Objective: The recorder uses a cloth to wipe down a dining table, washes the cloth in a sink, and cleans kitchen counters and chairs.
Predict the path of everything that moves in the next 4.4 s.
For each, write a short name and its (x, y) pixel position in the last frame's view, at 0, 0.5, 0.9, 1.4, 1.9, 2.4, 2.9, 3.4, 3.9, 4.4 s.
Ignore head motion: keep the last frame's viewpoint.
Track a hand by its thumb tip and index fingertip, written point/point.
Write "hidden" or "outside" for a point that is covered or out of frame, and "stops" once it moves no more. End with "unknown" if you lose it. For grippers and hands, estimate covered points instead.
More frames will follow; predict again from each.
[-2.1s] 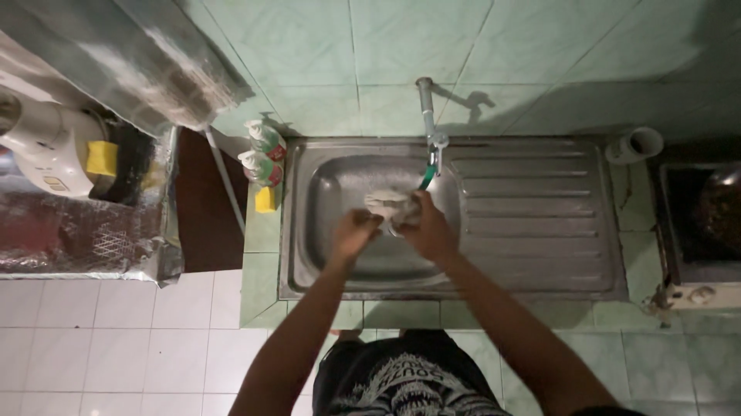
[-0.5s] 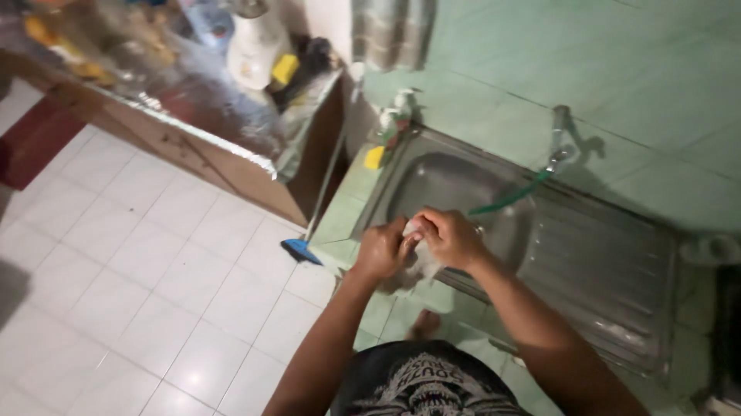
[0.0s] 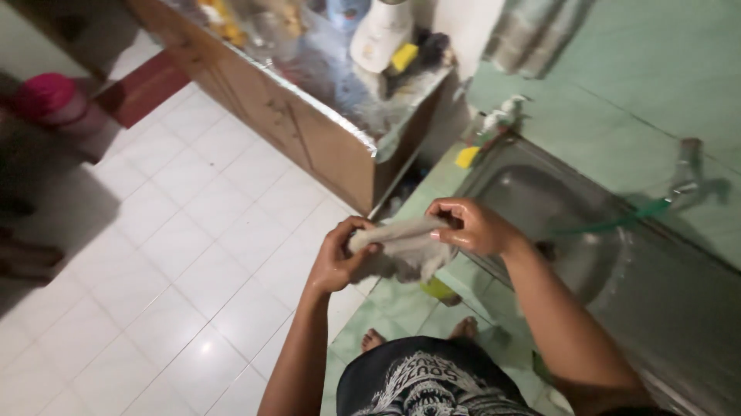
beige cleaning cloth: (401, 247) (315, 239) (307, 168) (356, 65) (340, 76) (317, 52) (284, 22) (337, 69) (317, 65) (398, 88)
left hand: (378, 248)/(373, 234) (276, 239)/(264, 225) (271, 148)/(270, 138) (309, 78)/(311, 60) (265, 54)/(270, 46) (223, 43)/(229, 36) (204, 46)/(209, 43) (211, 51)/(216, 48) (240, 54)/(245, 51) (270, 69)/(275, 64)
right hand: (434, 239)/(431, 225) (348, 208)/(337, 196) (338, 151)/(326, 152) (340, 87)/(337, 66) (322, 83)/(324, 62) (300, 56)/(313, 38) (263, 25)/(271, 12) (322, 68)/(339, 56) (301, 88)/(309, 70) (387, 90)/(400, 77)

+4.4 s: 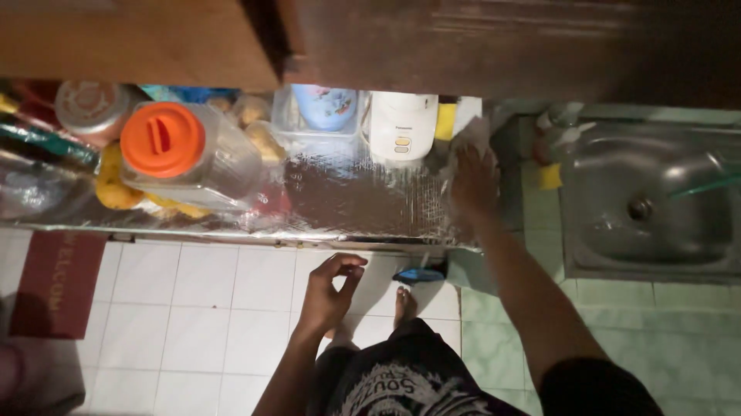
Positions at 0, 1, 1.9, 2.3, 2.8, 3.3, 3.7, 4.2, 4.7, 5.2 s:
beige cleaning cloth: (470, 165) (409, 209) (361, 187) (337, 205) (421, 213) (307, 195) (250, 238) (81, 251) outside outside
left hand: (361, 273)/(362, 264) (383, 273)/(385, 265) (222, 311)/(224, 302) (229, 295)/(231, 287) (269, 272)/(268, 263) (228, 289)/(228, 279) (149, 311)/(149, 303) outside outside outside
right hand: (457, 173)/(461, 149) (404, 248)/(383, 232) (338, 218)/(341, 196) (335, 244)/(328, 223) (385, 246)/(382, 214) (308, 240)/(295, 202) (264, 252)/(250, 230) (77, 234)/(96, 246) outside outside

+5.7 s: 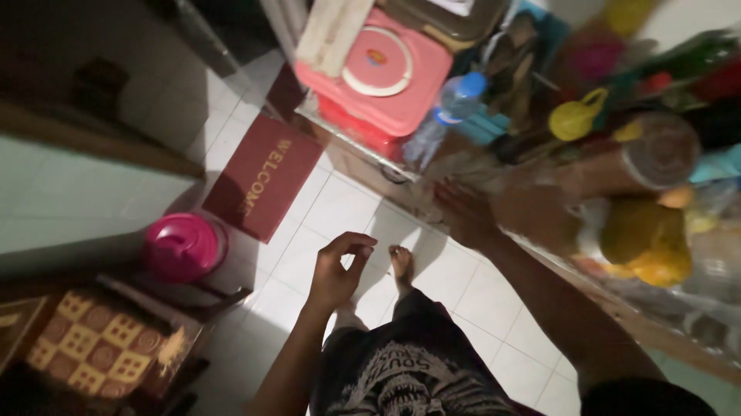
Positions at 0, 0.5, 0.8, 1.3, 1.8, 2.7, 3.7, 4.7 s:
beige cleaning cloth: (461, 191) (312, 131) (320, 132) (394, 210) (273, 313) outside outside outside
left hand: (369, 250)/(372, 242) (321, 277)/(323, 269) (315, 286)/(317, 277) (345, 264)/(345, 256) (260, 357)/(242, 330) outside outside outside
right hand: (443, 210)/(434, 188) (317, 146)/(299, 117) (313, 156)/(294, 129) (403, 191)/(400, 187) (294, 275)/(269, 282) outside outside outside

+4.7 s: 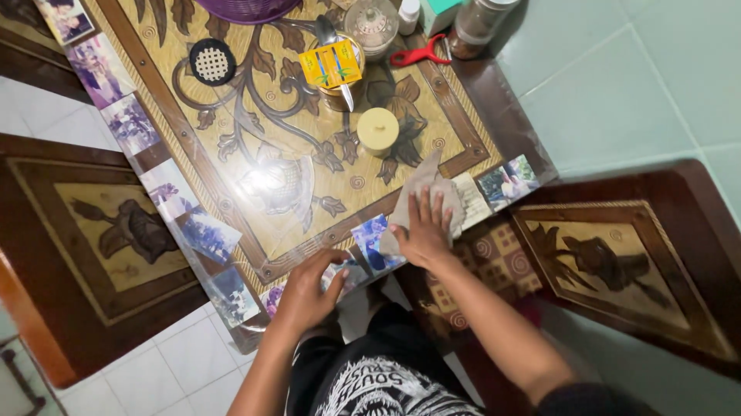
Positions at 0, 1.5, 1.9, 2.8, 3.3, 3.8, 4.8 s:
beige cleaning cloth: (425, 208) (514, 143) (423, 192) (322, 179) (275, 273) (240, 156) (191, 216)
left hand: (347, 274)/(344, 259) (365, 266)/(367, 255) (367, 269)/(369, 258) (314, 290)/(313, 282) (257, 317)/(257, 310) (210, 378)/(210, 373) outside
right hand: (392, 225)/(413, 193) (476, 144)/(506, 126) (409, 217)/(410, 186) (311, 227)/(290, 205) (272, 316)/(265, 307) (227, 188)/(213, 163) (187, 256)/(170, 224)

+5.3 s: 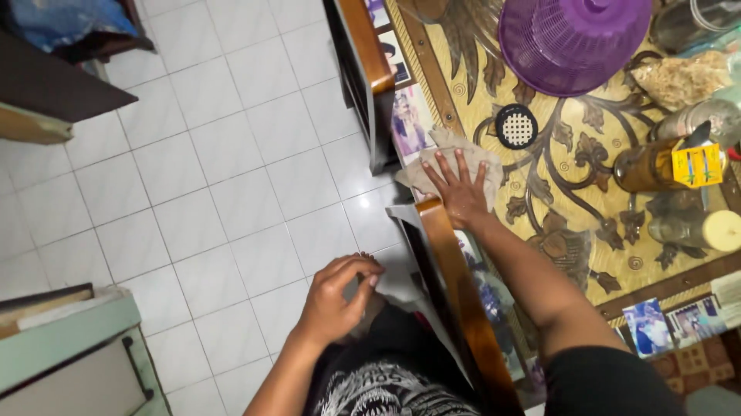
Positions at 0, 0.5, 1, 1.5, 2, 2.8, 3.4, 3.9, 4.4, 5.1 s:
beige cleaning cloth: (454, 171) (435, 96) (402, 1) outside outside outside outside outside outside outside
left hand: (372, 281)/(378, 275) (333, 155)/(338, 149) (257, 12)/(262, 9) outside outside outside outside outside outside outside
right hand: (452, 203)/(426, 165) (404, 119)/(404, 89) (367, 19)/outside outside outside outside outside outside outside outside

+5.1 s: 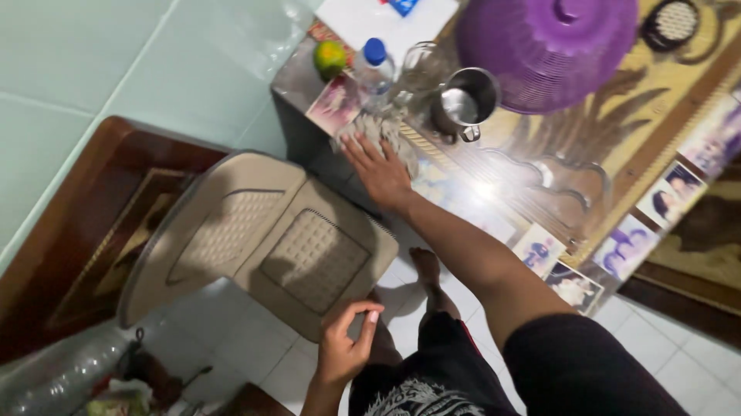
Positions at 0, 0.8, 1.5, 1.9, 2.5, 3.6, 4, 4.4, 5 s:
beige cleaning cloth: (376, 142) (507, 184) (589, 264) (587, 348) outside outside outside outside outside
left hand: (376, 312)/(377, 308) (391, 254)/(393, 251) (492, 304)/(495, 304) (515, 350)/(517, 348) outside outside outside outside outside
right hand: (371, 176)/(345, 146) (491, 209)/(507, 177) (549, 279)/(569, 252) (609, 353)/(600, 337) outside outside outside outside outside

